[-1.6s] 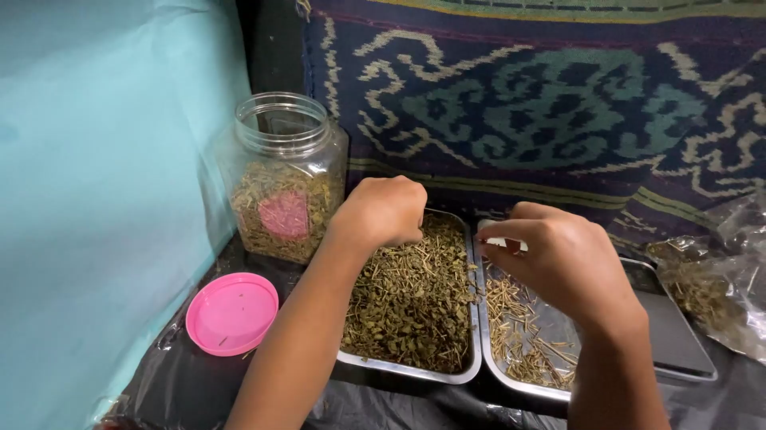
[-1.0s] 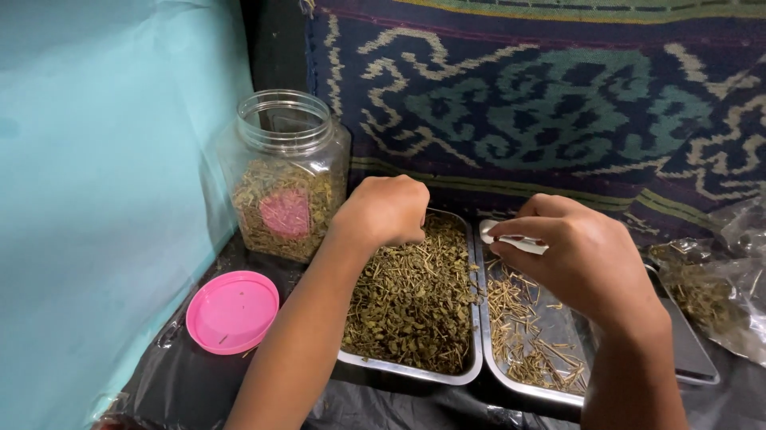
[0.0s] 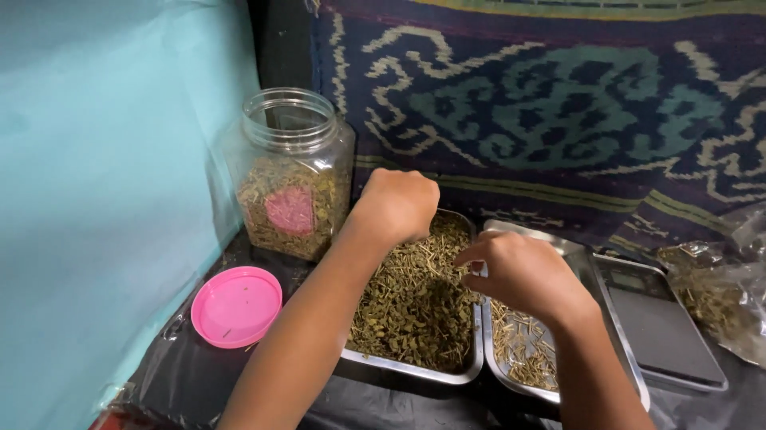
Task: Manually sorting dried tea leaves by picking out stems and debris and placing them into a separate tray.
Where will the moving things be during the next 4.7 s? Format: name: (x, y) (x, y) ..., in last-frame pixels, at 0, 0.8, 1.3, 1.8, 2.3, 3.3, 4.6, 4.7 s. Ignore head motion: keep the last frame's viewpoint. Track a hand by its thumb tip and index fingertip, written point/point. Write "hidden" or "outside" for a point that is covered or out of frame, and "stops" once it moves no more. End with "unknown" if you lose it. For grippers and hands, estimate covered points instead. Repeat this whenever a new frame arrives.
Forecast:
left hand: (414, 221)/(411, 227) (377, 207)/(381, 212) (402, 215)/(399, 210) (408, 224)/(404, 221) (407, 233)/(398, 224) (402, 250)/(402, 234) (399, 250)/(399, 254) (396, 249)/(398, 254)
right hand: (466, 281)/(459, 260) (466, 281)/(459, 259) (465, 281)/(460, 258) (466, 272)/(455, 240) (466, 241)/(460, 229) (453, 270)/(446, 261) (446, 293)/(445, 277) (446, 290)/(443, 277)

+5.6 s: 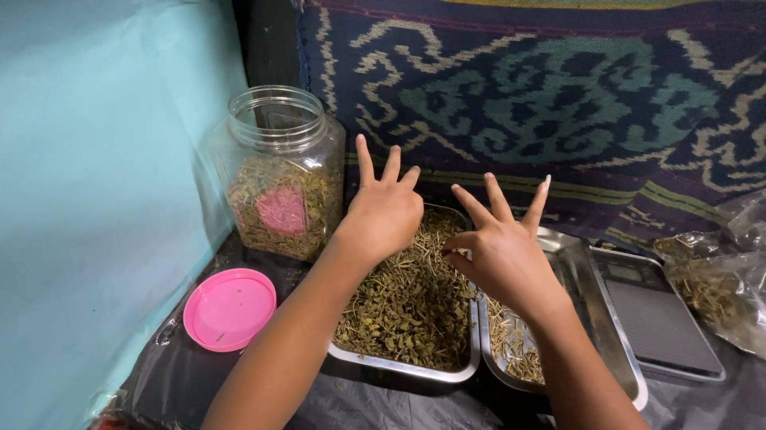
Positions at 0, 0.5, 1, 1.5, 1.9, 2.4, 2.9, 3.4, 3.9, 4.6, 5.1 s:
pinch of dried tea leaves: hidden hidden hidden (443, 233) (443, 227) (428, 218) (391, 186) (291, 114) hidden hidden hidden
left hand: (406, 224)/(398, 223) (404, 235)/(397, 232) (422, 251)/(411, 241) (437, 238)/(432, 233) (435, 230)/(431, 229) (407, 206)/(413, 204) (387, 189)/(386, 188) (278, 113)/(284, 133) (299, 112)/(293, 100) (406, 249)/(401, 228) (408, 244)/(398, 224)
right hand: (452, 263)/(447, 249) (453, 262)/(447, 248) (456, 253)/(458, 238) (452, 245)/(452, 233) (449, 240)/(450, 233) (453, 235)/(452, 224) (446, 237)/(448, 231) (442, 239)/(443, 236) (441, 242)/(443, 237) (446, 264)/(441, 256) (432, 273)/(437, 263)

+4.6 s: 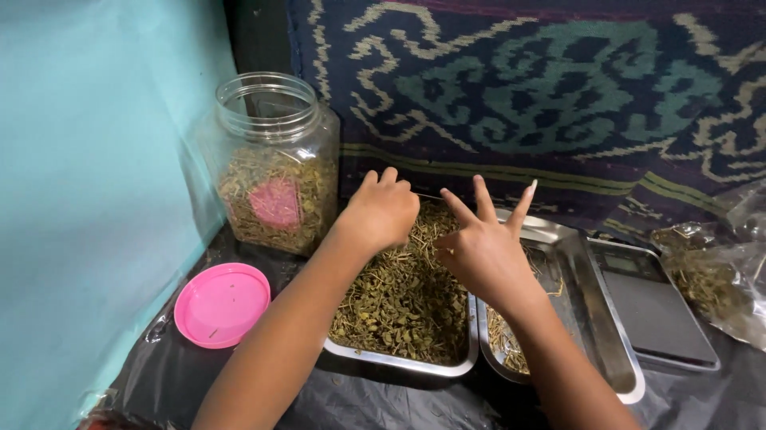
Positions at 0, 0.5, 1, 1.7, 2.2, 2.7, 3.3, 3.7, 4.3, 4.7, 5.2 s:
left hand: (404, 242)/(398, 221) (405, 238)/(395, 217) (403, 237)/(391, 215) (399, 232)/(388, 218) (397, 232)/(392, 227) (385, 216)/(388, 229) (377, 215)/(376, 211) (377, 213)/(377, 212) (393, 206)/(388, 207) (401, 219)/(389, 224) (401, 217)/(402, 212)
right hand: (444, 258)/(439, 249) (430, 267)/(435, 257) (433, 266)/(436, 256) (457, 246)/(462, 239) (519, 240)/(526, 238) (462, 244)/(465, 215) (438, 264)/(437, 234) (434, 246)/(434, 236) (447, 234)/(446, 226) (446, 246)/(444, 240) (448, 242)/(446, 235)

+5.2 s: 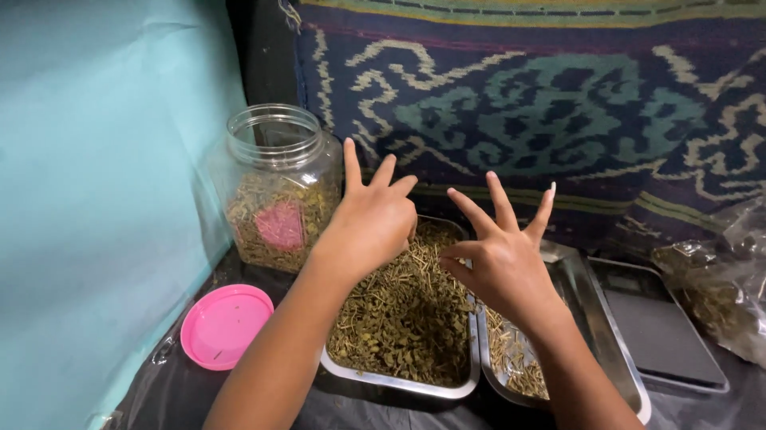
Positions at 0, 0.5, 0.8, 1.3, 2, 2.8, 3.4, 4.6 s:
pinch of dried tea leaves: (410, 241) (339, 148) (292, 128) hidden hidden hidden hidden hidden
left hand: (401, 240)/(402, 234) (338, 151)/(344, 152) (285, 135)/(286, 133) (355, 157)/(351, 126) (400, 242)/(402, 242) (406, 273)/(405, 263) (407, 270)/(407, 259) (414, 267)/(421, 256)
right hand: (447, 264)/(445, 257) (435, 268)/(438, 268) (434, 270)/(438, 267) (436, 267)/(439, 262) (443, 267)/(449, 269) (458, 309)/(451, 292) (451, 307)/(446, 298) (453, 279)/(458, 275)

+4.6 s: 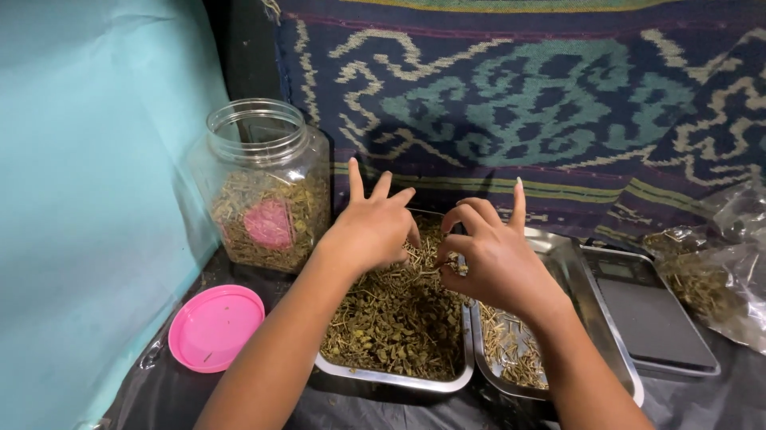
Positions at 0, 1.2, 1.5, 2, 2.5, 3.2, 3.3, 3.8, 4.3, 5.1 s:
small dried tea leaf piece: (438, 268) (446, 247) (446, 249) (445, 245) (364, 172) (280, 117) hidden hidden hidden hidden
left hand: (405, 260)/(411, 249) (433, 251)/(438, 246) (443, 261)/(436, 253) (442, 247)/(429, 247) (366, 184)/(359, 189) (275, 122)/(276, 139) (289, 128)/(273, 125) (402, 238)/(395, 231) (393, 261)/(388, 243) (391, 248)/(388, 240)
right hand: (444, 271)/(449, 267) (454, 250)/(461, 249) (451, 246)/(458, 247) (451, 247)/(461, 248) (431, 263)/(439, 261) (428, 261)/(439, 261) (429, 262)/(439, 261) (433, 264)/(440, 258) (444, 281)/(435, 269) (442, 282)/(435, 265)

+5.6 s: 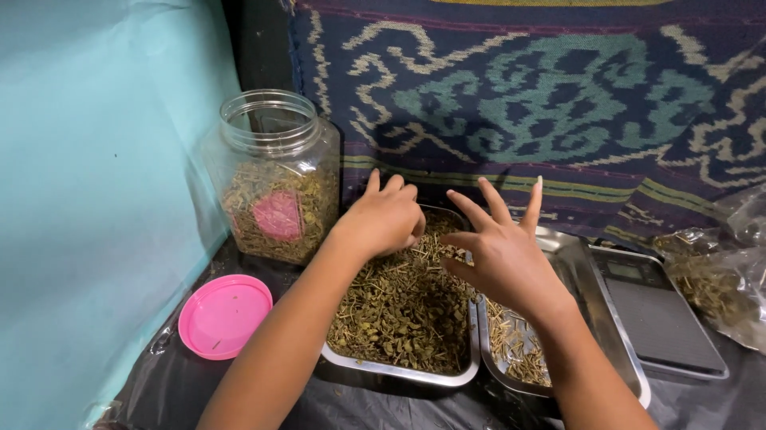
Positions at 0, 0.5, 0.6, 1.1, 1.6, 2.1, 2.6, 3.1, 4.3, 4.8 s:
thin dried tea stem: (418, 240) (441, 237) (440, 236) (443, 235) (456, 234) (481, 242) hidden hidden hidden hidden
left hand: (413, 245)/(408, 238) (438, 237)/(427, 232) (436, 236)/(425, 232) (436, 236)/(428, 232) (439, 234)/(426, 231) (424, 236)/(415, 229) (409, 237)/(397, 238) (404, 241)/(399, 233) (413, 253)/(409, 253) (415, 258)/(410, 255)
right hand: (445, 266)/(445, 248) (446, 247)/(448, 242) (446, 246)/(447, 242) (448, 237)/(454, 239) (456, 243)/(461, 238) (483, 258)/(489, 250) (477, 248)/(471, 235) (449, 267)/(442, 259) (447, 301)/(450, 285) (444, 300)/(448, 281)

